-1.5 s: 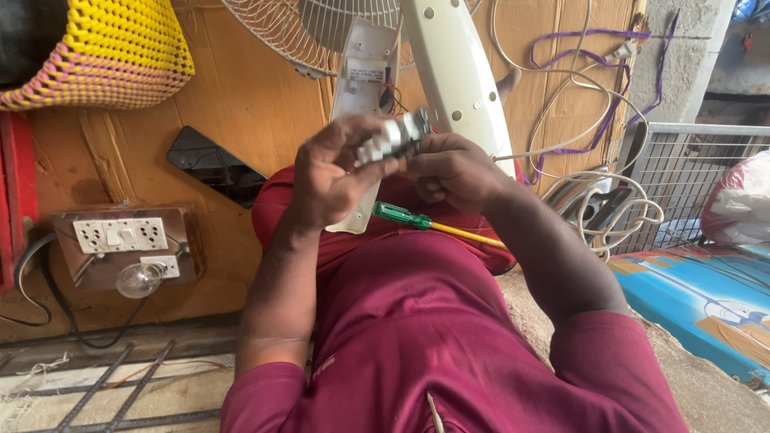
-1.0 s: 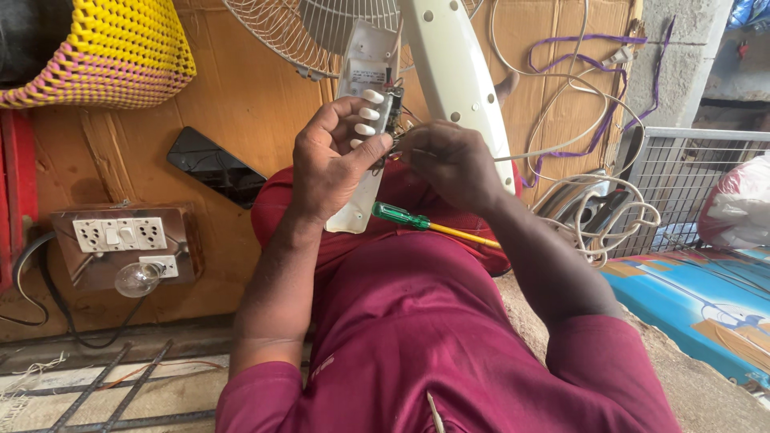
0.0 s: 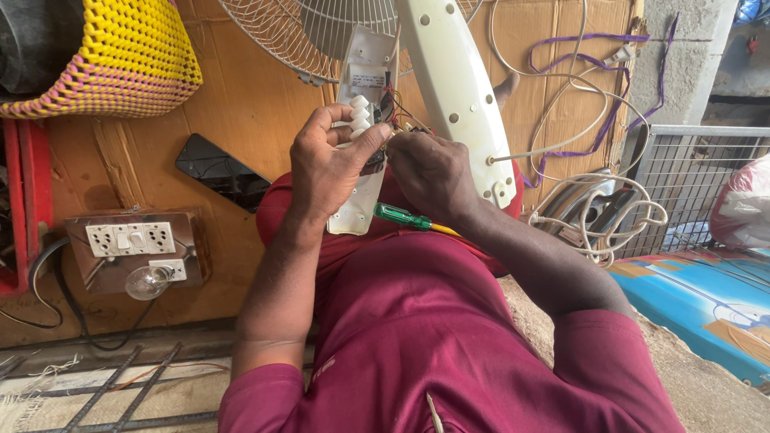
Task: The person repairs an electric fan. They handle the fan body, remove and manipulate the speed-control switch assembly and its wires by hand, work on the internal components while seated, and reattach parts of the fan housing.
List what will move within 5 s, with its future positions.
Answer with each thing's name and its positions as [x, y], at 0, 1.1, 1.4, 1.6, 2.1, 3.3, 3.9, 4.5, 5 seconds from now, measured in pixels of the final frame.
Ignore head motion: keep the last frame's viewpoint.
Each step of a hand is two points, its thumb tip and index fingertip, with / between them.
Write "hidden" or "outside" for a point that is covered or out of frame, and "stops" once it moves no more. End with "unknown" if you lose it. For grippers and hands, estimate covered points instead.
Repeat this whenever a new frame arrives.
speed switch with white push buttons: [368, 124] [373, 124] [374, 117] [375, 119] [387, 130] [357, 130] [358, 128] [357, 126] [374, 125]
left hand: [382, 131]/[360, 115] [376, 152]/[363, 118] [379, 138]/[366, 104] [379, 138]/[365, 107] [383, 158]/[376, 122] [362, 139]/[350, 120] [367, 153]/[348, 121] [367, 141]/[353, 119] [378, 135]/[364, 117]
right hand: [394, 152]/[394, 144] [399, 158]/[393, 154] [397, 164]/[395, 147] [394, 162]/[391, 149] [397, 169]/[394, 175] [382, 165]/[383, 150] [386, 158]/[381, 161] [390, 168]/[389, 153] [394, 164]/[395, 152]

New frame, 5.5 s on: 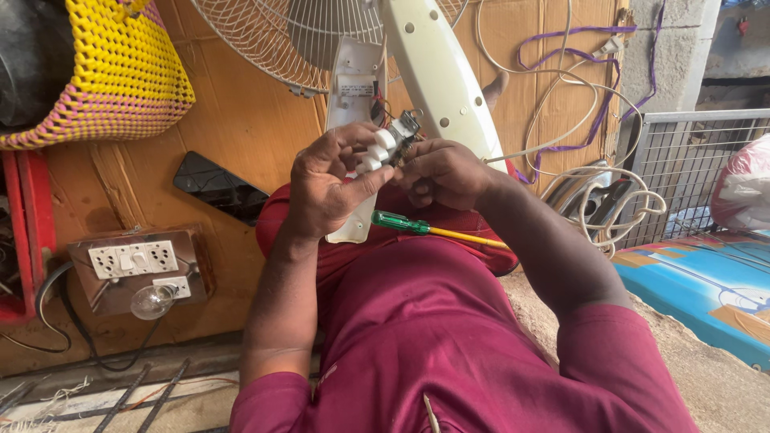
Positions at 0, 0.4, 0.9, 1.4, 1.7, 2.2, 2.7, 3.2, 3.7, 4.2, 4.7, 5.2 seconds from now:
speed switch with white push buttons: [390, 142] [369, 131] [370, 137] [357, 137] [353, 147] [338, 171] [338, 175] hidden hidden hidden hidden [333, 177]
black speed switch assembly: hidden hidden hidden hidden [405, 142] [405, 142] [406, 137] [407, 132] [408, 155] [414, 172] [422, 176] [432, 168]
yellow connector with coloured wires: hidden hidden hidden [413, 166] [413, 166] [415, 170] [407, 158] [376, 144] [355, 138] [337, 130] [353, 145] [353, 145]
left hand: [385, 170]/[376, 136] [373, 142]/[359, 129] [373, 137]/[363, 131] [366, 137]/[351, 127] [360, 152]/[343, 137] [346, 177]/[330, 165] [363, 201]/[337, 157] [385, 149]/[386, 129] [369, 142]/[369, 122] [353, 143]/[354, 123] [367, 178]/[367, 175] [406, 208]/[409, 185]
right hand: [399, 173]/[399, 176] [394, 176]/[396, 160] [392, 168]/[393, 161] [397, 154]/[395, 148] [413, 167]/[409, 139] [408, 177]/[410, 160] [409, 172]/[414, 150] [416, 139]/[409, 130] [399, 183]/[416, 153] [423, 197]/[416, 182] [429, 209]/[431, 187] [435, 203]/[439, 176]

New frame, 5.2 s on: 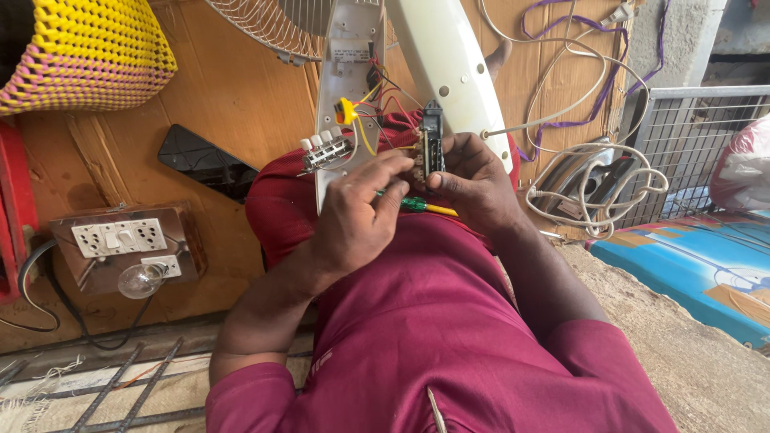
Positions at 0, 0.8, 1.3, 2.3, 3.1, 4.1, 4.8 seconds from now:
black speed switch assembly: [431, 142] [425, 141] [424, 135] [434, 129] [408, 129] [382, 143] [385, 113]
left hand: [403, 184]/[407, 159] [403, 166]/[401, 160] [401, 160]/[399, 156] [408, 157]/[408, 145] [390, 147]/[393, 141] [363, 133]/[368, 142] [367, 138]/[371, 139]
right hand: [434, 179]/[438, 151] [429, 179]/[435, 147] [426, 172]/[436, 139] [428, 172]/[441, 127] [405, 167]/[418, 120] [393, 163]/[396, 124] [386, 154]/[400, 111]

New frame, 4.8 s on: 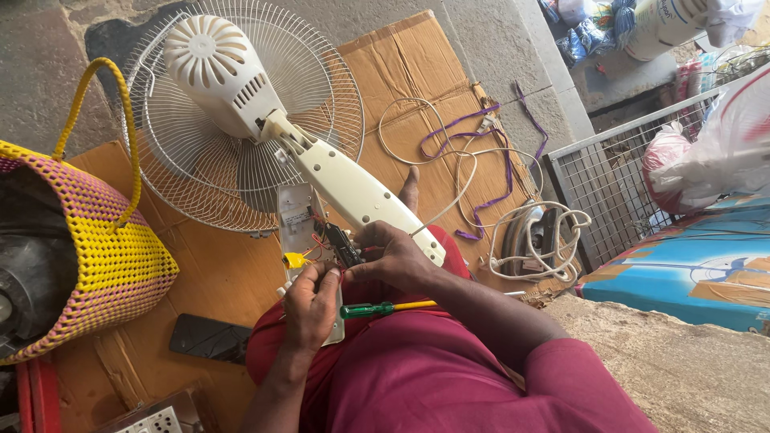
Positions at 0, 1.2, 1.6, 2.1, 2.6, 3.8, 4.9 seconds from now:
black speed switch assembly: [343, 247] [357, 245] [356, 249] [354, 250] [353, 252] [344, 251] [338, 261]
right hand: [352, 277]/[354, 241] [375, 253]/[367, 238] [375, 243]/[363, 245] [369, 264]/[357, 239] [368, 265]/[348, 245] [346, 289]/[333, 241] [350, 284]/[326, 241]

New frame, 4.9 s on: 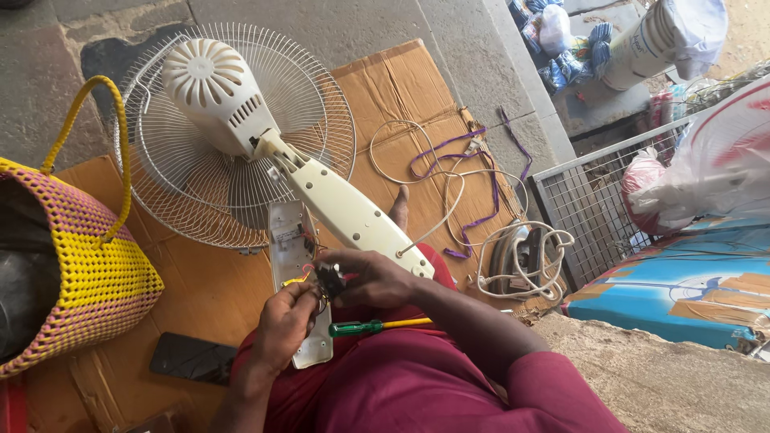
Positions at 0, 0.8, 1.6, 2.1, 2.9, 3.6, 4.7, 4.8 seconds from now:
black speed switch assembly: [328, 280] [323, 263] [339, 259] [337, 261] [327, 258] [331, 257] [333, 257] [330, 262]
left hand: [316, 291]/[321, 297] [316, 292]/[317, 287] [320, 284]/[326, 282] [321, 279]/[326, 277] [313, 277]/[313, 279] stops
right hand: [340, 303]/[317, 260] [326, 288]/[312, 246] [349, 258]/[328, 240] [347, 255]/[324, 246] [333, 270]/[328, 228] [339, 268]/[328, 231] [339, 270]/[329, 230] [336, 277]/[328, 238]

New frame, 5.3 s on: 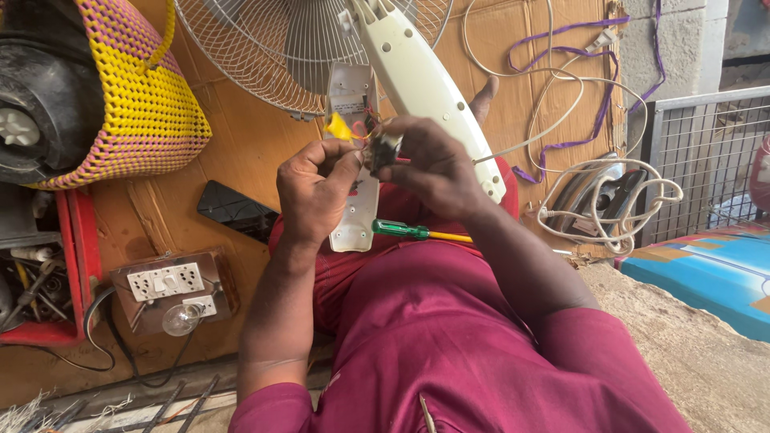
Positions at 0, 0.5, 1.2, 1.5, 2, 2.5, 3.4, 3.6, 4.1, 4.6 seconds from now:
black speed switch assembly: [383, 149] [413, 136] hidden hidden hidden hidden hidden hidden hidden hidden
yellow connector with coloured wires: [339, 126] [339, 129] [368, 148] [374, 124] [357, 135] [357, 133] [350, 134] [352, 136] [326, 136] [346, 135]
left hand: [359, 156]/[359, 156] [355, 156]/[363, 146] [357, 160]/[373, 157] [361, 160]/[374, 156] [366, 163]/[367, 152] [367, 157]/[371, 151] [388, 159]/[393, 149] [388, 160]/[395, 154] [385, 158]/[385, 149] [385, 164]/[390, 156]
right hand: [389, 172]/[389, 127] [414, 151]/[421, 106] [381, 162]/[381, 105] [369, 155]/[375, 119] [372, 150]/[393, 120] [370, 153]/[399, 124] [405, 157]/[421, 98] [392, 147]/[414, 108] [380, 158]/[425, 113] [394, 164]/[420, 98]

